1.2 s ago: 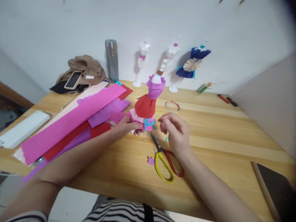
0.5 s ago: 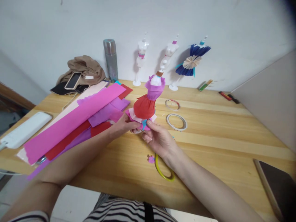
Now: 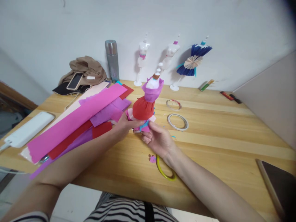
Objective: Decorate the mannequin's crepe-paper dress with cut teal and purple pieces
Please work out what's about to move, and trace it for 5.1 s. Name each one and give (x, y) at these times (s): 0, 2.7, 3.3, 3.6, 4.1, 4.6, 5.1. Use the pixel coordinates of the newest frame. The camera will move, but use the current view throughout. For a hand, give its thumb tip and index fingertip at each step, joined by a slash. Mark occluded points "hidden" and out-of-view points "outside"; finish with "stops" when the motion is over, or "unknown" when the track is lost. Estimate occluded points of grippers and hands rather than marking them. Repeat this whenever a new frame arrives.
left hand: (148, 121)/(145, 117) (136, 113)/(135, 119) (143, 123)/(138, 124) (143, 123)/(138, 123) (142, 122)/(137, 122) (139, 119)/(136, 122) (139, 117)/(135, 122)
right hand: (146, 122)/(148, 124) (138, 127)/(143, 129) (141, 122)/(143, 124) (141, 122)/(143, 124) (137, 126)/(143, 125) (140, 122)/(145, 125) (140, 122)/(144, 125)

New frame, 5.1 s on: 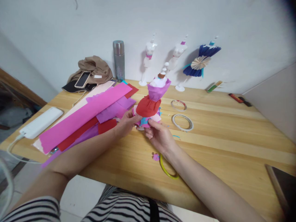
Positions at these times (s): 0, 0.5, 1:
left hand: (145, 114)/(140, 120) (144, 114)/(137, 121) (149, 119)/(143, 120)

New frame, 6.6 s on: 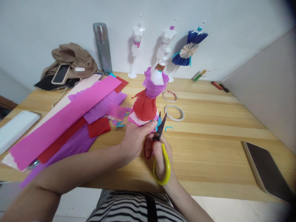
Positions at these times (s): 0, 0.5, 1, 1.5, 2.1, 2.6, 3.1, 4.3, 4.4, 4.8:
mannequin in purple and red crepe-paper dress: hidden hidden (147, 105) (144, 104) (144, 98) (143, 93) (151, 73) (154, 72) stops
scissors with red and yellow handles: (157, 139) (157, 140) (157, 140) (166, 144) (162, 148) stops
right hand: (153, 140)/(146, 140) (154, 140)/(147, 142) (156, 139)/(148, 143) (163, 143)/(155, 143) (169, 145)/(158, 139) (145, 86)/(140, 81) (147, 67)/(151, 66) (163, 78)/(158, 67) (157, 86)/(154, 73) (158, 87)/(155, 76)

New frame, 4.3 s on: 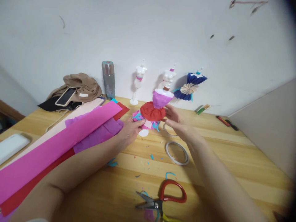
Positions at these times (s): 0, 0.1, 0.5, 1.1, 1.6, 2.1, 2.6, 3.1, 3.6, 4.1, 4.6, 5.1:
left hand: (148, 120)/(146, 113) (148, 120)/(146, 113) (149, 123)/(147, 118) (145, 118)/(143, 118) (143, 119)/(139, 122) (144, 119)/(141, 120) (145, 118)/(140, 119) (145, 120)/(142, 120) (146, 122)/(144, 122) stops
right hand: (163, 119)/(158, 104) (157, 125)/(154, 108) (158, 125)/(156, 112) (174, 127)/(174, 128) (171, 127)/(169, 128) (170, 127)/(171, 128) (172, 125)/(175, 125) (164, 128)/(168, 131) (147, 118)/(146, 123) stops

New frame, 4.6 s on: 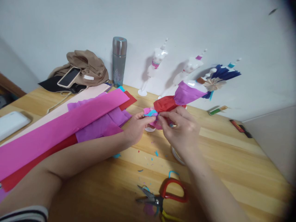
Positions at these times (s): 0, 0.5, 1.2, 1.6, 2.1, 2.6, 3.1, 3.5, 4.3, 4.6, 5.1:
left hand: (159, 117)/(156, 116) (158, 117)/(155, 117) (158, 118)/(153, 119) (158, 118)/(155, 118) (159, 118)/(156, 118) (158, 119)/(155, 118) (157, 118)/(156, 118) (160, 120)/(156, 119) (162, 116)/(157, 115) (163, 113)/(155, 114) (160, 113)/(157, 110)
right hand: (160, 114)/(157, 117) (161, 114)/(156, 119) (160, 115)/(157, 120) (158, 115)/(154, 119) (159, 115)/(158, 120) (161, 117)/(155, 118) (161, 120)/(154, 118) (162, 122)/(154, 118) (203, 113)/(197, 113) (198, 112)/(193, 111) (190, 114)/(184, 113)

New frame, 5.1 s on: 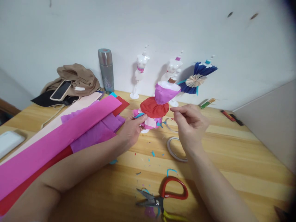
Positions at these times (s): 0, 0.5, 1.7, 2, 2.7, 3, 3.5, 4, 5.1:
right hand: (175, 112)/(170, 112) (171, 113)/(165, 114) (168, 118)/(166, 111) (165, 123)/(167, 119) (163, 126)/(166, 128) (163, 126)/(167, 129) (162, 130)/(172, 137) (164, 132)/(177, 138) (159, 120)/(166, 123)

